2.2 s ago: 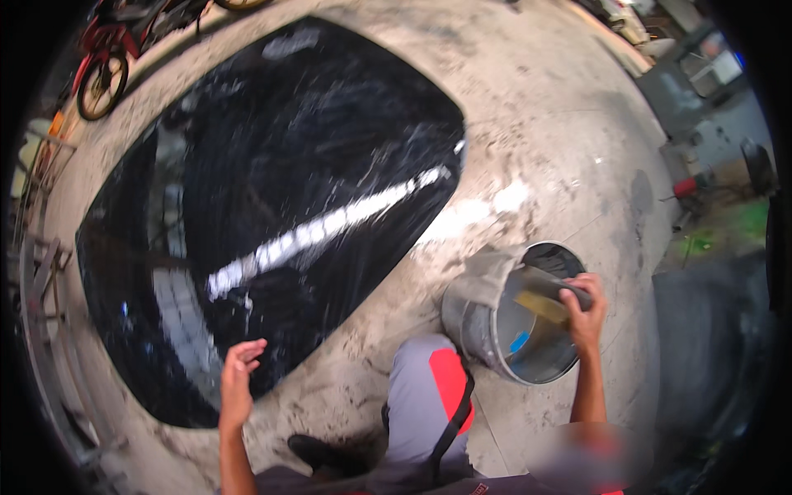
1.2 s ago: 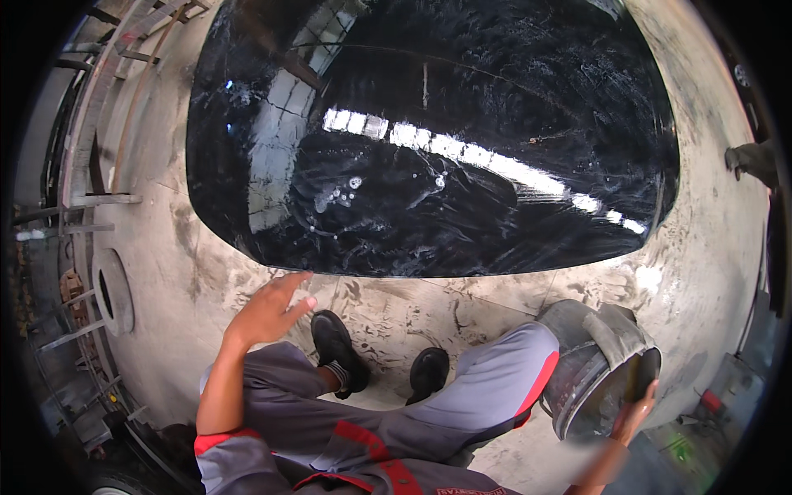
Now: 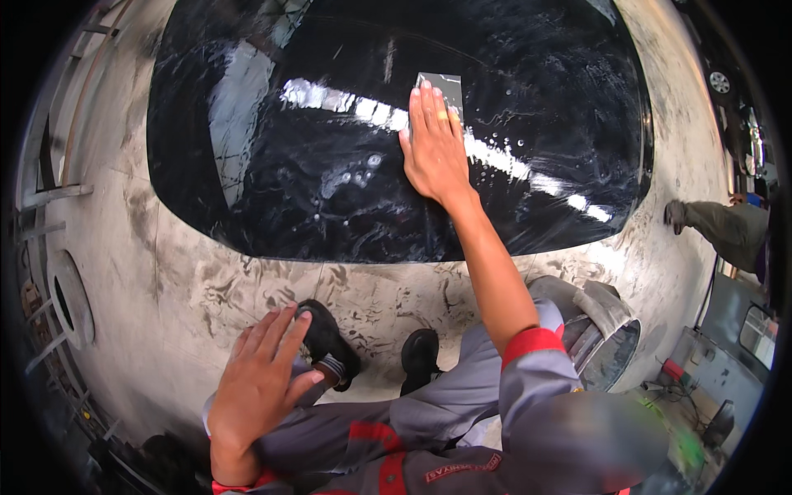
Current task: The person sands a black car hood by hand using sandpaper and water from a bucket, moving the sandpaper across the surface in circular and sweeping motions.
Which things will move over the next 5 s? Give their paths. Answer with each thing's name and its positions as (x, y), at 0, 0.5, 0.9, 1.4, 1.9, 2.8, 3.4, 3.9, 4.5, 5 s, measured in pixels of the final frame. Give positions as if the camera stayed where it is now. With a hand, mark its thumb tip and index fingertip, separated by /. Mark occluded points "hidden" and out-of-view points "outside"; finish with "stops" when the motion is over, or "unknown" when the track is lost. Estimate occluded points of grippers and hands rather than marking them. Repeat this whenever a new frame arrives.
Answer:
folded gray sandpaper: (441, 99) (351, 161) (338, 142) (382, 131) (328, 141) (494, 179) (605, 187) (583, 294) hidden hidden
gray plastic bucket: (592, 337) (592, 337) (592, 337) (592, 337) (592, 337) (592, 337) (592, 337) (592, 337) (568, 342) (568, 342)
left hand: (315, 380)/(301, 318) (305, 406)/(287, 349) (312, 405)/(301, 351) (305, 410)/(288, 355) (294, 385)/(278, 335) (307, 382)/(294, 333) (304, 380)/(294, 336) (335, 323)/(337, 280) (352, 336)/(345, 311) (250, 400)/(246, 387)
right hand: (401, 148)/(412, 109) (333, 202)/(335, 157) (323, 194)/(322, 150) (368, 179)/(370, 135) (318, 180)/(314, 139) (500, 184)/(515, 151) (581, 187)/(596, 173) (587, 322)/(598, 297) (560, 369)/(548, 370) (543, 355)/(547, 362)

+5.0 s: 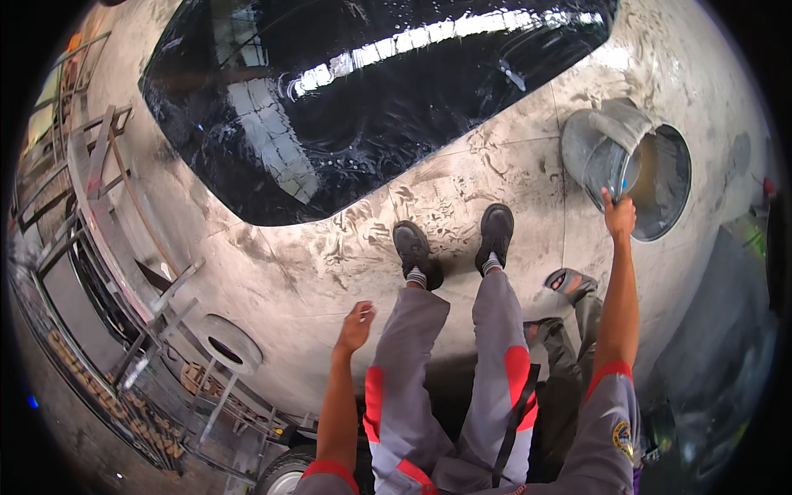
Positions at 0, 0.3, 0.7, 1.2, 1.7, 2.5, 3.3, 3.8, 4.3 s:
folded gray sandpaper: hidden hidden hidden hidden hidden hidden (374, 336) (299, 195) (254, 166)
gray plastic bucket: (626, 171) (621, 175) (571, 205) (489, 252) (399, 288) (366, 299) (333, 285) stops
left hand: (374, 309)/(371, 301) (328, 314)/(325, 308) (287, 291)/(286, 286) (265, 299)/(266, 296) (201, 307)/(197, 300) (182, 220)/(183, 211) (195, 119)/(187, 106) (188, 105)/(168, 111) (181, 106)/(180, 118)
right hand: (603, 190)/(616, 197) (600, 192)/(611, 204) (541, 224)/(554, 239) (441, 261)/(453, 256) (347, 288)/(361, 276) (368, 281)/(379, 271) (365, 332)/(380, 329) (291, 194)/(306, 194) (243, 164)/(260, 161)

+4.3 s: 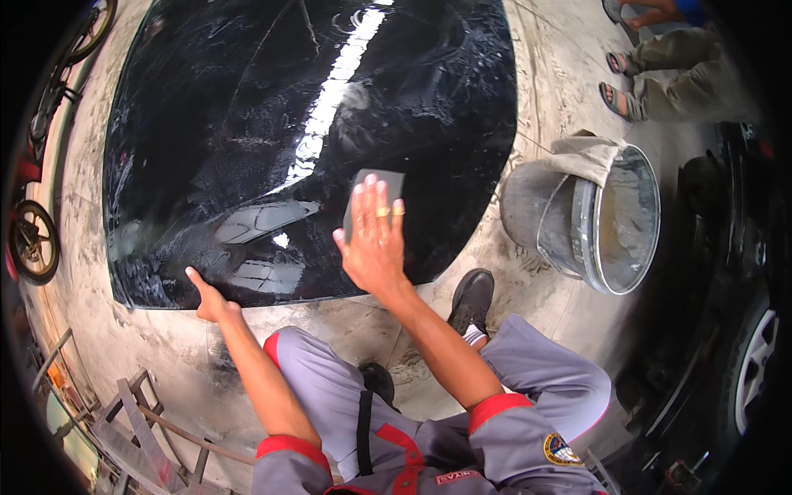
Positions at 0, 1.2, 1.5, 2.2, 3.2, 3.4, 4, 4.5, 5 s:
folded gray sandpaper: (375, 198) (374, 166) (418, 146) (446, 134) (453, 137) (525, 146) (408, 151) (469, 133) (430, 143)
left hand: (190, 265)/(202, 299) (193, 266)/(206, 286) stops
right hand: (354, 219)/(381, 177) (360, 203)/(366, 158) (398, 178)/(413, 138) (420, 165)/(429, 130) (440, 161)/(444, 130) (537, 145)/(534, 124) (411, 170)/(405, 136) (449, 156)/(446, 126) (408, 169)/(408, 137)

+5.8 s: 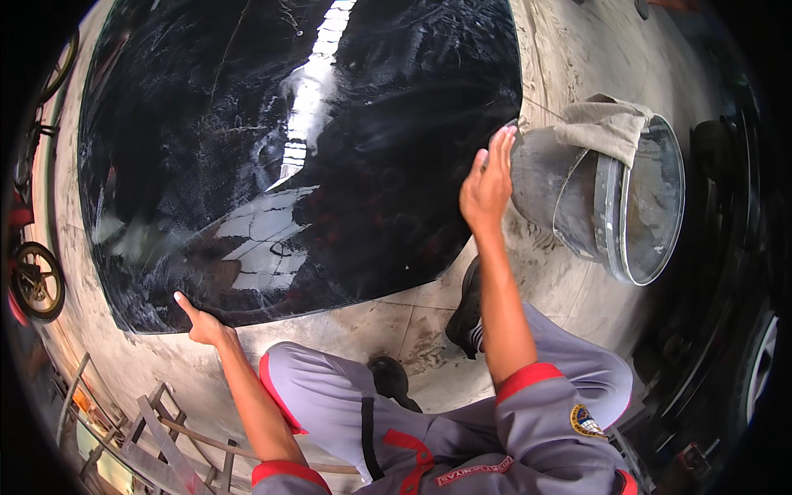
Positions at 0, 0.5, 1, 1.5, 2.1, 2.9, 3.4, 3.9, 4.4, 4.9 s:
folded gray sandpaper: (509, 131) (397, 146) (416, 197) (495, 132) (501, 118) (512, 78) (460, 109) (520, 99) (509, 99) (505, 98)
right hand: (480, 150)/(501, 125) (360, 185)/(371, 142) (387, 220)/(405, 178) (465, 153)/(495, 124) (471, 143)/(501, 114) (489, 97)/(501, 66) (383, 141)/(463, 87) (509, 89)/(522, 85) (467, 92)/(522, 82) (483, 100)/(520, 84)

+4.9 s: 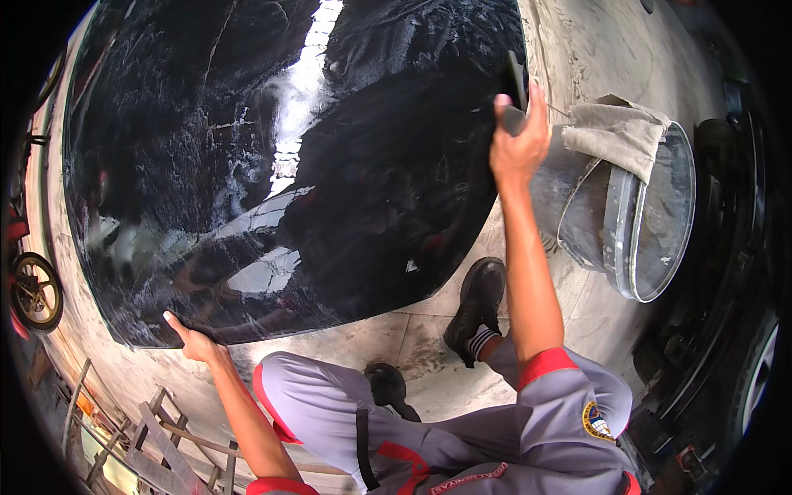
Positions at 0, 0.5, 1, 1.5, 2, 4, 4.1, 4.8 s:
folded gray sandpaper: (515, 95) (566, 116) (541, 149) (517, 149) (479, 194) (369, 271) (372, 266) (482, 154)
left hand: (167, 310)/(189, 313) (165, 311)/(187, 314) (163, 309)/(184, 314) (161, 308)/(183, 311) (163, 305)/(170, 337) (369, 272)/(347, 222) (370, 272)/(347, 220) (306, 221)/(255, 190)
right hand: (489, 97)/(531, 81) (541, 117)/(556, 105) (539, 152)/(557, 133) (510, 167)/(524, 145) (512, 200)/(507, 176) (393, 307)/(370, 279) (398, 302)/(372, 276) (482, 187)/(494, 148)

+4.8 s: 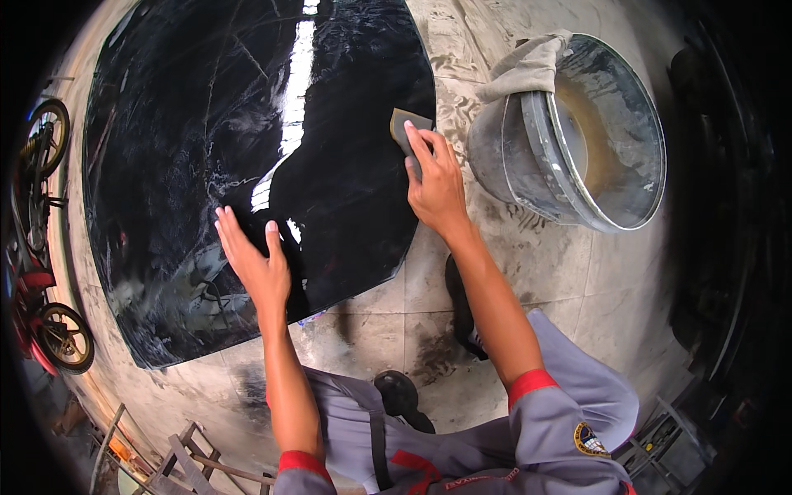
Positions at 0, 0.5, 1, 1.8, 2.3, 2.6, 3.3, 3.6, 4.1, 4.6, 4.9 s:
folded gray sandpaper: (410, 136) (484, 226) (425, 106) (403, 140) (428, 84) (427, 86) (406, 113) (404, 107) (309, 180) (414, 106) (413, 130)
left hand: (274, 221)/(232, 202) (462, 180)/(451, 138) (230, 231)/(195, 209) (167, 306)/(145, 309) (169, 302)/(148, 306) (170, 302)/(148, 305) (168, 304)/(147, 307) (172, 299)/(150, 302) unknown
right hand: (421, 166)/(416, 127) (487, 233)/(490, 214) (422, 143)/(438, 93) (386, 140)/(413, 106) (411, 104)/(439, 76) (400, 121)/(427, 87) (383, 139)/(404, 101) (382, 138)/(399, 97) (333, 184)/(319, 144) (391, 147)/(395, 104) (392, 163)/(413, 121)

